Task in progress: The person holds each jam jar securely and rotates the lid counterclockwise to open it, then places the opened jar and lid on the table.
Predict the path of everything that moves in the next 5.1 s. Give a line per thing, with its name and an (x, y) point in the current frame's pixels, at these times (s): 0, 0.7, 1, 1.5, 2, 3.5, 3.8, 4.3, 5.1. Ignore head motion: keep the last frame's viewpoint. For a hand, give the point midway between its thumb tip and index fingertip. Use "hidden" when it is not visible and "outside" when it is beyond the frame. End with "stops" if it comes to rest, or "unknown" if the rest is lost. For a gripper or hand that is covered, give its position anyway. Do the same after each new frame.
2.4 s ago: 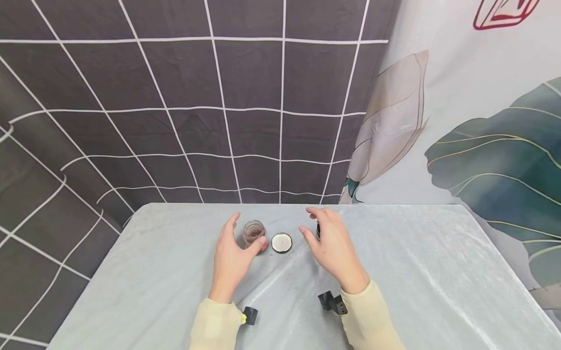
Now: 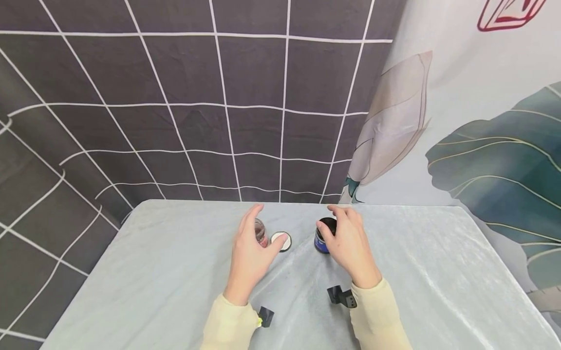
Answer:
left hand: (277, 220) (295, 224) (299, 226) (304, 229) (309, 231) (329, 238) stops

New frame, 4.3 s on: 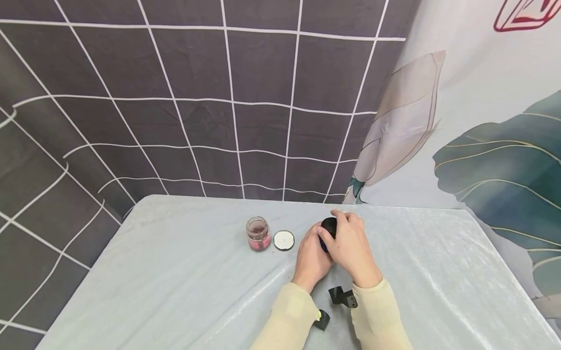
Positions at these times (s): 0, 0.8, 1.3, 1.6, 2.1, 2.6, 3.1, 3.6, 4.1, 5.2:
dark jam jar with blue label: (325, 244) (325, 243) (325, 241) (325, 241) (322, 240) (318, 241) (313, 240) (310, 240) (307, 239) (304, 240)
black jar lid with white inside: (330, 227) (330, 227) (330, 227) (330, 226) (327, 226) (324, 225) (319, 224) (316, 224) stops
left hand: (334, 235) (333, 235) (332, 235) (332, 234) (329, 232) (325, 232) (319, 231) (315, 231) (313, 231) (309, 229)
right hand: (331, 221) (331, 221) (332, 220) (331, 220) (329, 221) (324, 221) (318, 220) (315, 218) stops

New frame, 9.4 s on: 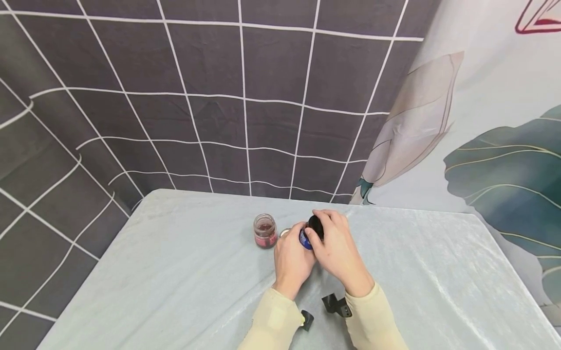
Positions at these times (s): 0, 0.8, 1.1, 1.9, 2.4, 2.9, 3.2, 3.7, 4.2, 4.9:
black jar lid with white inside: (316, 226) (317, 225) (318, 226) (323, 224) (325, 223) (324, 223) (327, 222) (331, 221) (338, 220) (345, 221)
left hand: (315, 232) (315, 232) (315, 233) (317, 235) (319, 235) stops
right hand: (315, 220) (315, 220) (315, 220) (319, 220) (322, 219) (322, 218) (324, 217) (329, 216) (336, 216) (343, 219)

